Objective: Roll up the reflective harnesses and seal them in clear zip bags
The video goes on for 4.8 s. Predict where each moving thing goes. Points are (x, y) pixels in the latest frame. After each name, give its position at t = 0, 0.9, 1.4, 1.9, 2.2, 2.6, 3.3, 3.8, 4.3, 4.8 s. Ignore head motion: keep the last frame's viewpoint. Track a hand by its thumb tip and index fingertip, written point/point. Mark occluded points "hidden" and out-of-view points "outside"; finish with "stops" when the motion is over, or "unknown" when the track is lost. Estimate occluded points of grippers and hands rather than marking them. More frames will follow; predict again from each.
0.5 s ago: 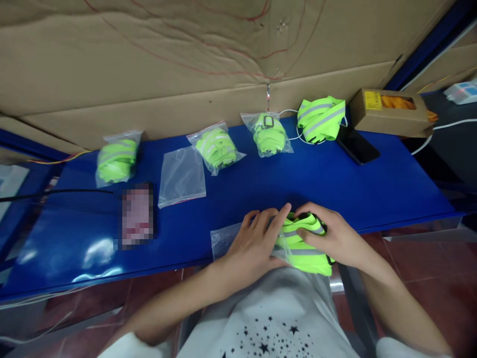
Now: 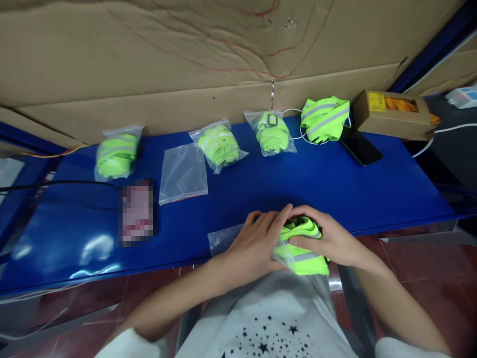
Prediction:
neon yellow reflective harness: (302, 246) (291, 226) (297, 218) (290, 208) (292, 202) (279, 206) (271, 210) (269, 202) (274, 206) (275, 193)
clear zip bag: (249, 245) (246, 237) (243, 227) (242, 221) (242, 208) (235, 208) (230, 214) (233, 199) (233, 200) (235, 181)
left hand: (293, 269)/(295, 208) (289, 250)/(294, 200) (297, 242)/(298, 192) (298, 225)/(295, 178) (295, 216)/(310, 184) (289, 223)/(293, 186) (283, 240)/(280, 174) (280, 224)/(286, 180) (277, 231)/(289, 184) (268, 217)/(281, 176)
right hand: (290, 240)/(286, 218) (281, 238)/(283, 197) (295, 211)/(297, 198) (290, 201)/(291, 186) (290, 200)/(291, 179) (280, 202)/(276, 189) (273, 201)/(266, 194) (277, 196)/(270, 179) (272, 215)/(271, 192) (285, 200)/(276, 186)

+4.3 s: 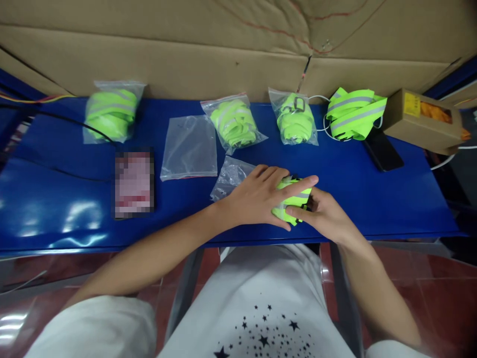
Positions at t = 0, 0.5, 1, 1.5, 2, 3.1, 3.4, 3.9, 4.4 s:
neon yellow reflective harness: (291, 200) (298, 186) (289, 195) (288, 191) (284, 175) (284, 179) (283, 175) (276, 191) (274, 197)
clear zip bag: (246, 186) (256, 166) (258, 187) (258, 186) (260, 170) (253, 177) (254, 174) (245, 177) (245, 183)
left hand: (288, 225)/(314, 179) (286, 210)/(314, 169) (278, 199)/(297, 179) (289, 203)/(299, 178) (294, 208)/(302, 196) (283, 193)/(292, 192) (288, 193)/(291, 188) (269, 211)/(290, 170) (269, 213)/(287, 178)
right hand: (288, 209)/(288, 185) (304, 195)/(301, 179) (295, 220)/(293, 200) (298, 208)/(292, 191) (301, 198)/(295, 182) (298, 191)/(292, 174) (293, 190)/(288, 178) (298, 202)/(299, 181) (276, 216)/(276, 196)

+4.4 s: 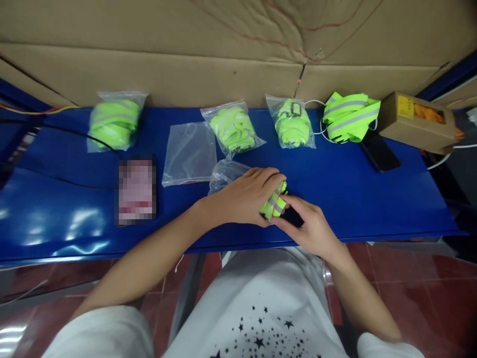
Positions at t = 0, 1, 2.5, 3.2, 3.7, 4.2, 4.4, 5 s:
neon yellow reflective harness: (273, 200) (239, 187) (249, 243) (255, 253) (251, 244) (251, 235) (252, 232) (254, 230)
clear zip bag: (244, 187) (253, 189) (266, 240) (266, 245) (262, 234) (260, 226) (260, 222) (262, 219)
left hand: (269, 216)/(285, 181) (295, 219)/(324, 198) (286, 217)/(284, 218) (291, 206)/(283, 214) (288, 196)/(281, 200) (281, 185)/(276, 188) (279, 181)/(274, 183) (276, 175)/(273, 181)
right hand: (276, 219)/(274, 200) (289, 206)/(279, 205) (293, 214)/(292, 216) (291, 221)/(289, 220) (296, 218)/(284, 207) (297, 215)/(287, 207) (294, 220)/(291, 216) (299, 214)/(304, 221)

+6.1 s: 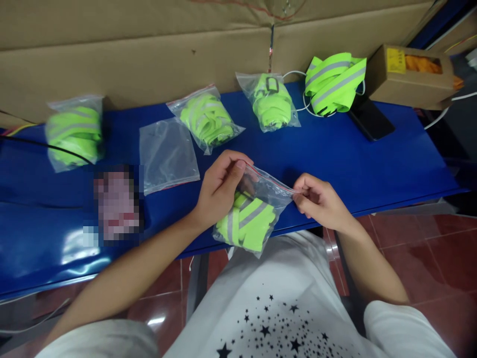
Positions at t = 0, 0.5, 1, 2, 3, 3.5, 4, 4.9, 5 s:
neon yellow reflective harness: (246, 222) (247, 224) (249, 228) (251, 236) (252, 244) (252, 249) (253, 252) (252, 254) (252, 256)
clear zip bag: (252, 210) (252, 212) (255, 217) (258, 226) (259, 236) (260, 239) (262, 241) (261, 246) (261, 248)
left hand: (249, 162)/(251, 166) (253, 164)/(254, 169) (256, 169)/(259, 174) (265, 182)/(271, 184) (271, 192)/(279, 191) (275, 197)/(283, 188) (280, 202)/(283, 189) (278, 202)/(278, 203) (279, 202)/(279, 203)
right hand: (292, 195)/(297, 198) (292, 198)/(297, 200) (292, 201)/(297, 203) (290, 207)/(294, 208) (286, 211)/(290, 212) (283, 211)/(288, 213) stops

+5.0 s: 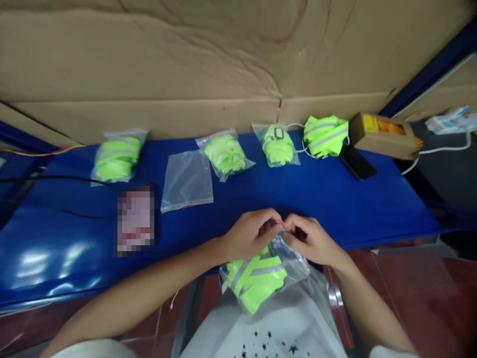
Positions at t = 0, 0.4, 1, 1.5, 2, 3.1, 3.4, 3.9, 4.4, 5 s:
neon yellow reflective harness: (256, 278) (260, 316) (255, 166) (252, 156) (242, 143) stops
clear zip bag: (265, 271) (266, 304) (254, 151) (251, 145) (239, 133) stops
neon yellow reflective harness: (326, 136) (326, 136) (326, 136) (326, 136) (324, 134) (276, 216) (270, 215) (261, 223) (281, 230) (267, 224)
left hand: (282, 227)/(282, 228) (285, 249)/(289, 219) (251, 146)/(231, 128) (238, 152)/(233, 142) (243, 173)/(245, 162) (270, 220)/(274, 177) (265, 201)/(261, 179) (252, 172)/(249, 171) (244, 169)/(249, 173) (253, 172)/(246, 164)
right hand: (284, 235)/(290, 238) (295, 219)/(298, 226) (299, 208)/(294, 207) (294, 212)/(288, 213) (303, 142)/(320, 121) (268, 184)/(264, 186) (270, 169)/(261, 177) (259, 206)/(248, 172) (272, 175)/(271, 161) (265, 193)/(271, 147)

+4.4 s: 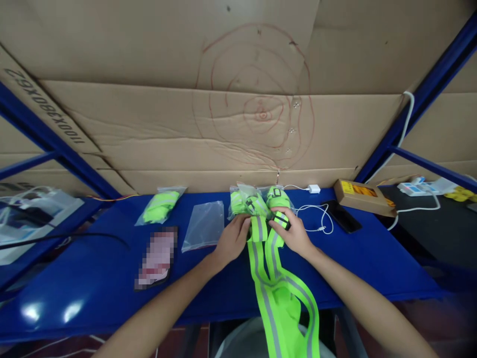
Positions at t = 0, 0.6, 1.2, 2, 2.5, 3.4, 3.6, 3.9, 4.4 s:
neon yellow reflective harness: (277, 273) (265, 265) (269, 269) (265, 274) (263, 279) (272, 328) (278, 329) (272, 290) (264, 245)
right hand: (270, 222)/(270, 212) (264, 236)/(270, 203) (274, 217)/(274, 220) (265, 230)/(265, 216) (264, 238)/(256, 216) (368, 169)/(352, 172) (409, 152)/(386, 154) unknown

